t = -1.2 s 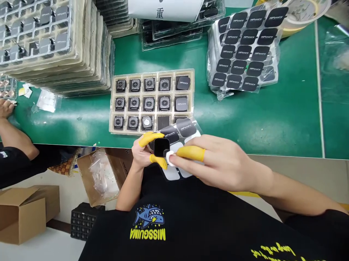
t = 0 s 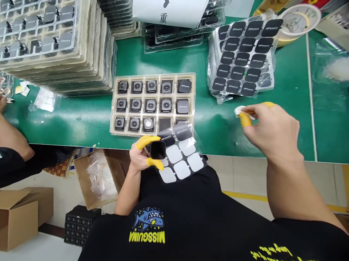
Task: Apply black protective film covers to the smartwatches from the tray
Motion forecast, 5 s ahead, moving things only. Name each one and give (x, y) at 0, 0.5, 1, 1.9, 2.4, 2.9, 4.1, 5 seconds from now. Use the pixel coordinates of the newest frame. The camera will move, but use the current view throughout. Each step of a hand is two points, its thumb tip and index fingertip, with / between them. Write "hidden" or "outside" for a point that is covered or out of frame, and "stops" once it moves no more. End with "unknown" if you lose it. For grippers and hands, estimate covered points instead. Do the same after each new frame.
clear backing sheet of film covers: (177, 153) (184, 154) (181, 154) (177, 157) (176, 153) (172, 152) (170, 150) (177, 161)
black smartwatch: (158, 150) (165, 151) (160, 151) (162, 158) (156, 155) (158, 154) (162, 149) (163, 151)
crumpled white wipe: (239, 111) (193, 147) (242, 110) (256, 117) stops
black protective film cover: (183, 133) (191, 133) (186, 134) (189, 139) (185, 138) (182, 139) (170, 156) (163, 151)
black protective film cover: (168, 138) (177, 138) (171, 138) (173, 143) (170, 142) (169, 142) hidden hidden
left hand: (164, 174)/(157, 140) (173, 176)/(168, 141) (166, 176)/(161, 140) (166, 182)/(165, 147) (162, 176)/(158, 143) (168, 176)/(159, 144) (166, 170)/(160, 139) (166, 171)/(159, 140)
right hand: (231, 111)/(237, 113) (207, 144)/(195, 146) (242, 116)/(238, 113) (187, 143)/(187, 140) (183, 141)/(187, 140) (187, 137)/(182, 135) (171, 154)/(173, 156) (162, 148)/(167, 150)

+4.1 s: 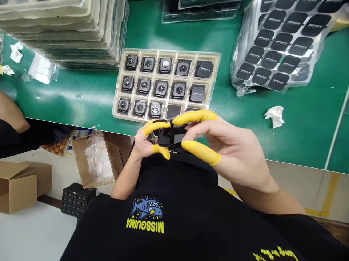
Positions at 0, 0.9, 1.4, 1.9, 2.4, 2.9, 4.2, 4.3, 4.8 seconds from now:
clear backing sheet of film covers: (176, 139) (183, 151) (182, 151) (182, 151) (181, 152) (184, 139) (149, 145) (149, 145) (157, 144)
black smartwatch: (166, 137) (167, 139) (168, 140) (167, 140) (167, 139) (165, 138) (172, 113) stops
black protective film cover: (177, 144) (169, 138) (169, 139) (168, 139) (168, 139) (165, 138) (172, 113) stops
black protective film cover: hidden hidden hidden hidden hidden (177, 127) (149, 132) (149, 132) (158, 137)
left hand: (169, 159)/(166, 126) (169, 160)/(165, 126) (169, 162)/(166, 127) (167, 164)/(165, 127) (165, 163)/(165, 127) (167, 159)/(164, 126) (134, 152)/(135, 134) (136, 150)/(136, 134) (144, 143)/(152, 142)
right hand: (182, 142)/(183, 144) (170, 135)/(175, 137) (168, 136)/(174, 137) (168, 136)/(174, 138) (167, 136)/(173, 138) (167, 137)/(170, 123) (173, 107)/(169, 109) (171, 107)/(168, 108) (172, 92)/(178, 85)

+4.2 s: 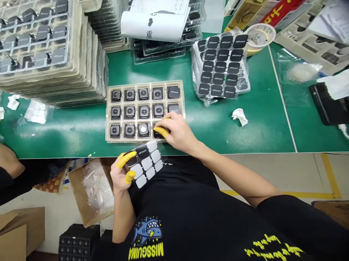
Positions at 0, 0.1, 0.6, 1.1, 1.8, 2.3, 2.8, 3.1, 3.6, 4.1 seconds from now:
clear backing sheet of film covers: (145, 164) (145, 164) (152, 162) (162, 160) (177, 170) (174, 159) (174, 163) (175, 161) (181, 159) (180, 175)
black smartwatch: (158, 110) (158, 110) (158, 111) (174, 153) (174, 159) (167, 158) (167, 158) (169, 156) (172, 155) (168, 160)
crumpled white wipe: (239, 116) (239, 116) (239, 116) (239, 116) (239, 116) (239, 116) (239, 116) (239, 116) (236, 111) (169, 167)
black protective film cover: (142, 152) (142, 152) (151, 155) (165, 141) (171, 141) (167, 144) (167, 146) (169, 145) (174, 143) (175, 148)
left hand: (132, 174)/(130, 156) (133, 171)/(131, 155) (140, 163)/(146, 160) (168, 166)/(163, 148) (173, 173)/(168, 146) (172, 171)/(159, 148) (167, 167)/(156, 149) (171, 166)/(159, 148) (176, 170)/(165, 146) (175, 178)/(169, 151)
right hand: (159, 126)/(155, 128) (157, 126)/(155, 127) (155, 114)/(159, 108) (171, 155)/(168, 148) (171, 155)/(176, 155) (217, 124)/(222, 126) (318, 56)/(324, 53) (315, 61)/(323, 53) (237, 118)/(228, 115) (174, 167)/(169, 169)

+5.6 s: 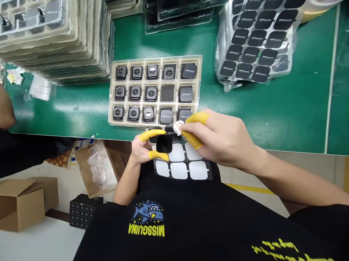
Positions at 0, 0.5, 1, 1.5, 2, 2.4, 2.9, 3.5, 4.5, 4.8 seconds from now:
clear backing sheet of film covers: (179, 153) (179, 160) (178, 154) (175, 152) (176, 162) (175, 155) (175, 150) (176, 154) (175, 150) (177, 150)
crumpled white wipe: (178, 128) (160, 135) (174, 142) (181, 142) (161, 149) (171, 147) (180, 121) (163, 134) (230, 108) (242, 108)
right hand: (183, 130)/(177, 132) (168, 137)/(166, 138) (185, 143)/(178, 146) (190, 141)/(185, 147) (173, 147)/(168, 152) (182, 146)/(175, 151) (185, 123)/(179, 127) (173, 134)/(165, 137) (231, 111)/(229, 113) (239, 108)/(247, 110)

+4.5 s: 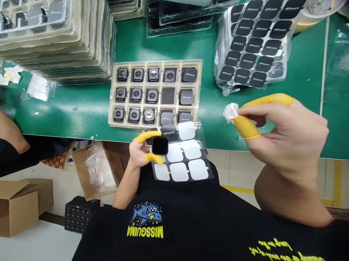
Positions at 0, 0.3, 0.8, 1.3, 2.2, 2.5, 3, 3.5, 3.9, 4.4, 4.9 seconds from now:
clear backing sheet of film covers: (177, 152) (178, 152) (181, 154) (179, 148) (173, 139) (176, 145) (178, 153) stops
black smartwatch: (160, 145) (162, 146) (169, 151) (167, 151) (162, 141) (166, 143) stops
crumpled white wipe: (231, 112) (241, 112) (244, 113) stops
black protective film cover: (170, 133) (172, 135) (180, 135) (182, 135) (200, 140) (169, 142) (168, 144) stops
left hand: (161, 167)/(158, 134) (164, 169)/(161, 135) (167, 172)/(169, 139) (168, 172)/(168, 139) (165, 162)/(161, 131) (170, 164)/(165, 132) (167, 166)/(164, 132) stops
right hand: (232, 115)/(230, 117) (238, 112)/(245, 114) (184, 140)/(182, 129) (186, 132)/(185, 128) (205, 139)/(210, 143) (174, 141)/(181, 146) (168, 139)/(174, 143) stops

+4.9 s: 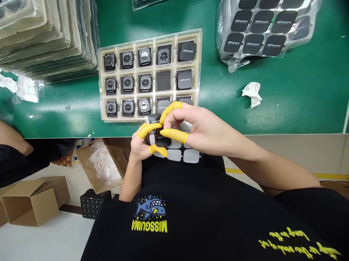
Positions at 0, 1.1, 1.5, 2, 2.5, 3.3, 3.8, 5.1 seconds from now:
clear backing sheet of film covers: (175, 145) (173, 145) (162, 144) (150, 145) (149, 142) (167, 148) (173, 149) (164, 136)
black smartwatch: (162, 138) (160, 137) (169, 104) (160, 81) stops
black smartwatch: (164, 55) (164, 55) (164, 55) (164, 55) (160, 53) (165, 135) (166, 145) (154, 135)
black protective film cover: (162, 138) (160, 137) (169, 104) (160, 81) stops
left hand: (165, 159)/(157, 125) (164, 157)/(155, 127) (153, 147)/(146, 129) (138, 143)/(140, 138) (138, 141)/(142, 137) (162, 142)/(166, 131) (175, 155)/(167, 129) (159, 141)/(149, 126)
right hand: (163, 133)/(169, 136) (163, 127)/(162, 126) (164, 95)/(165, 99) (160, 60)/(162, 57) (158, 58)/(160, 46) (164, 135)/(165, 130) (170, 138)/(169, 141) outside

